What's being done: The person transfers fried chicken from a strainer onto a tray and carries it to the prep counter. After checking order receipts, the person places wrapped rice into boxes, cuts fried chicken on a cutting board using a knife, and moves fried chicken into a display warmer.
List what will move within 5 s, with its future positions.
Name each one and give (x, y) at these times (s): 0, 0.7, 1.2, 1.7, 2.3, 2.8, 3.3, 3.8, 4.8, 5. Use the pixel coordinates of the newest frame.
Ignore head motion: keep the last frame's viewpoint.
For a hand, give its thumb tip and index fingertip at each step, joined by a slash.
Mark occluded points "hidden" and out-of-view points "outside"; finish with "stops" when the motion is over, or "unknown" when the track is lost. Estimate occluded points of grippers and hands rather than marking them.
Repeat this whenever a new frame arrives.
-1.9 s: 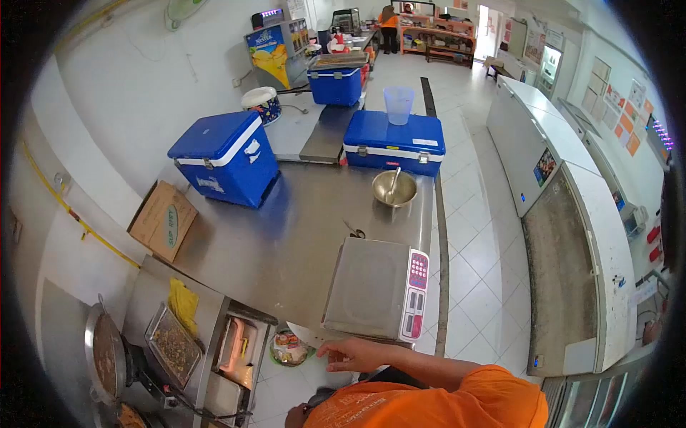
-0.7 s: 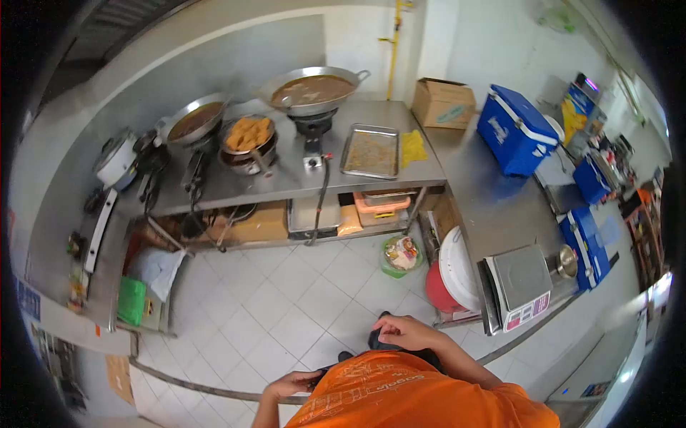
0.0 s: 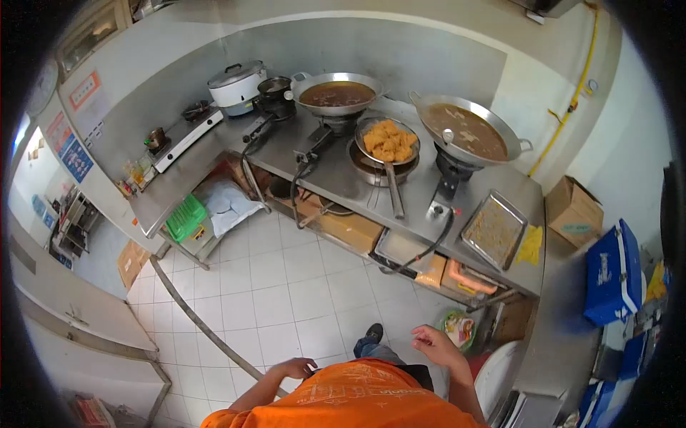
large long-handled mesh strainer: (387, 143) (387, 143) (387, 142) (386, 141) (387, 142) (385, 144) (491, 196) (536, 220) (539, 206) (551, 203)
batch of fried chicken pieces: (389, 141) (389, 141) (389, 142) (389, 143) (389, 144) (387, 148) (492, 206) (534, 228) (504, 223) (504, 223)
left hand: (310, 375)/(314, 366) (303, 338)/(301, 335) (299, 271)/(298, 273) (309, 245)/(308, 248) (310, 244)/(308, 247) (312, 239)/(310, 243) (410, 228)/(410, 229) (473, 228)/(468, 227) (485, 237)/(479, 234) (473, 245)/(471, 241)
right hand: (414, 344)/(415, 334) (413, 218)/(407, 219) (396, 178)/(390, 183) (392, 175)/(390, 180) (388, 172)/(386, 177) (403, 172)/(405, 177) (489, 241)/(491, 244) (543, 260)/(545, 262) (543, 263)/(544, 260) (557, 252)/(555, 250)

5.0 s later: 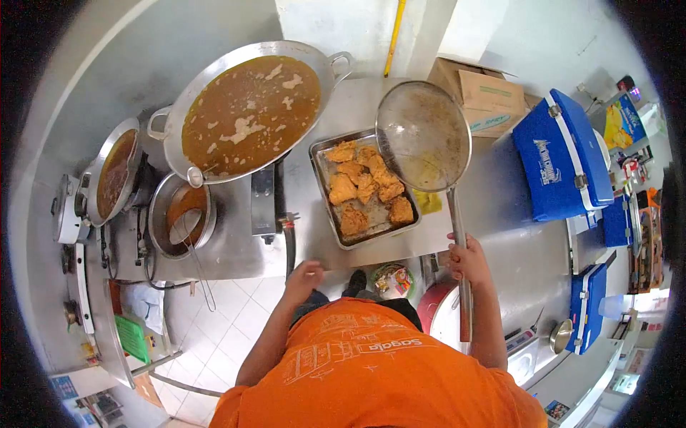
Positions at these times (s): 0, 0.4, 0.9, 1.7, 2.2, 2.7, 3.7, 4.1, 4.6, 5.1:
large long-handled mesh strainer: (423, 137) (410, 118) (150, 232) (165, 191) (165, 191) (165, 191) (165, 191) hidden hidden hidden
rectangular steel tray: (364, 188) (364, 188) (364, 188) (364, 188) (363, 188) (373, 221) (495, 421) (510, 427) (558, 403) (595, 365)
batch of fried chicken pieces: (366, 185) (366, 185) (366, 185) (366, 185) (365, 188) (375, 217) (496, 421) (512, 426) (558, 402) (595, 365)
left hand: (321, 275)/(318, 267) (261, 330)/(261, 328) (244, 360)/(245, 358) (270, 338)/(271, 333) (339, 229)/(338, 233) (333, 269)/(335, 281) (476, 425)/outside (501, 424)/(490, 427) (556, 395)/(548, 396) (596, 355)/(591, 357)
right hand: (452, 248)/(450, 238) (455, 258)/(446, 252) (194, 318)/(205, 326) (368, 236)/(371, 231) (414, 191)/(415, 199) (432, 246)/(428, 253) outside outside (543, 426)/(537, 427) (586, 388)/(581, 390)

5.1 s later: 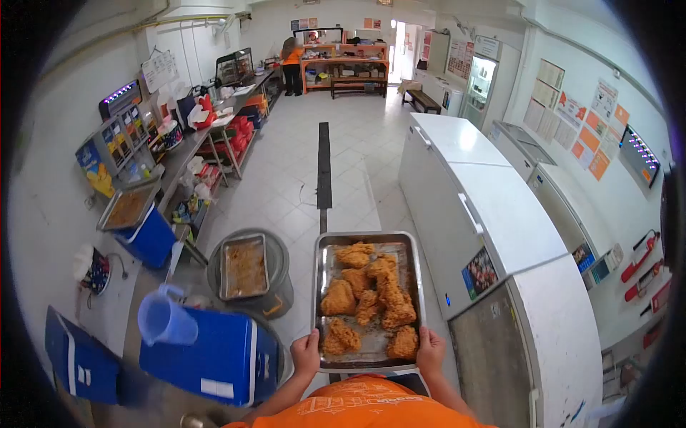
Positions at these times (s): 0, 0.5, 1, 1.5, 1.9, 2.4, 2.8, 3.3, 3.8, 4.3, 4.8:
rectangular steel tray: (369, 302) (303, 177) (297, 121) (280, 102) (274, 90) (274, 84) (262, 84) (261, 78) (258, 82) stops
batch of fried chicken pieces: (369, 299) (304, 175) (297, 120) (281, 102) (274, 90) (275, 84) (262, 84) (261, 78) (258, 82) stops
left hand: (314, 330)/(311, 349) (274, 206)/(274, 220) (275, 140)/(273, 147) (267, 114)/(268, 118) (265, 97)/(266, 103) (265, 89)/(266, 92) (254, 87)/(255, 91) (253, 82)/(254, 85) (251, 84)/(253, 87) (259, 80)/(260, 82) (271, 89)/(273, 92)
right hand: (424, 328)/(423, 344) (345, 190)/(348, 202) (323, 127)/(325, 134) (301, 103)/(304, 108) (294, 91)/(294, 95) (290, 85)/(290, 88) (275, 82)/(276, 85) (271, 76)/(272, 78) (267, 78)/(268, 80) (262, 84)/(262, 86) (259, 82)/(259, 84)

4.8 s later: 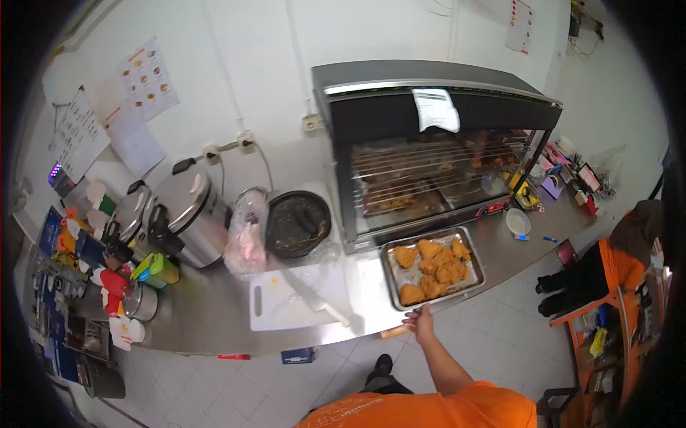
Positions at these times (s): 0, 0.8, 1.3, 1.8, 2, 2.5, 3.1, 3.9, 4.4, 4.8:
red and white takeaway box: (108, 302) (108, 302) (108, 302) (102, 293) (95, 291) (95, 288) (86, 300) (140, 317) (182, 319) (197, 312)
left hand: (285, 423)/(282, 426) (194, 396)/(196, 397) (104, 316)/(100, 313) (102, 294)/(104, 294) (98, 295)/(102, 293) (89, 290)/(92, 290) (75, 310)/(71, 301) (125, 301)/(129, 294) (139, 279)/(134, 268) (147, 222)/(138, 205)
right hand: (427, 304)/(414, 311) (273, 380)/(278, 381) (110, 327)/(113, 322) (103, 325)/(105, 321) (90, 302)/(91, 291) (100, 299)/(100, 289) (92, 299)/(99, 293) (138, 307)/(145, 302) (183, 303)/(195, 306) (208, 298)/(223, 296)

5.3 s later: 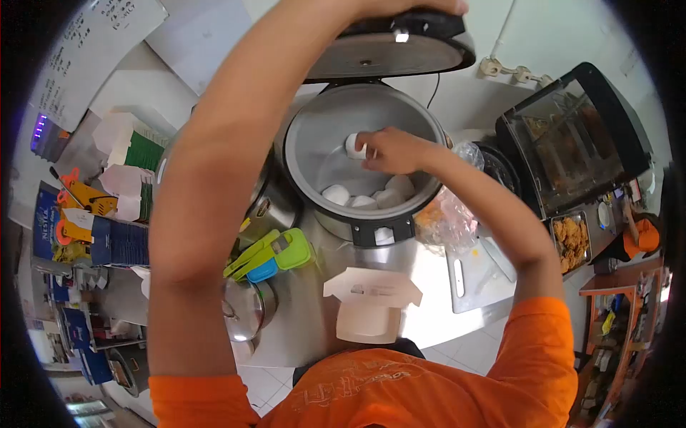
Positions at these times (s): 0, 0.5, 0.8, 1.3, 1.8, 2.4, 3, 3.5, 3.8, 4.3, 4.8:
red and white takeaway box: (370, 310) (370, 310) (370, 310) (370, 310) (367, 305) (507, 337) (593, 263) (591, 215) (594, 223) (608, 228) hidden
large rice cooker lid: (386, 45) (364, 58) (351, 68) (371, 137) (371, 137) (371, 137) (371, 137) hidden hidden hidden hidden
paper-wrapped rice ball: (357, 146) (363, 177) (368, 203) (347, 326) (351, 321) (496, 350) (589, 276) (586, 224) (588, 230) hidden hidden

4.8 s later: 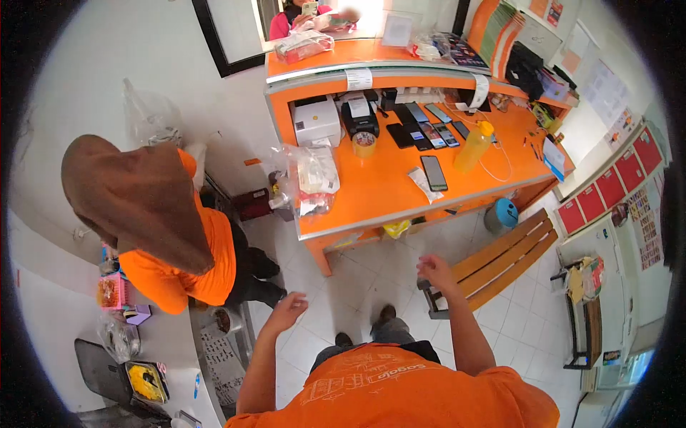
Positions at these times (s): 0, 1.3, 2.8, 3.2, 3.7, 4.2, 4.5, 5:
printed order receipt: (358, 106) (403, 131) (391, 201) (436, 230) (439, 208) (348, 204) (332, 298) (350, 350)
left hand: (306, 307)/(305, 297) (389, 134)/(384, 134) (409, 209)/(413, 203) (432, 206)/(432, 200) (432, 199)/(428, 202) (349, 210)/(339, 204) (321, 299)/(313, 300) (343, 351)/(341, 354)
right hand: (420, 268)/(420, 262) (409, 128)/(404, 114) (399, 248)/(400, 247) (439, 227)/(437, 235) (443, 200)/(443, 204) (386, 137)/(387, 134) (364, 109)/(366, 99) (368, 87)/(373, 79)

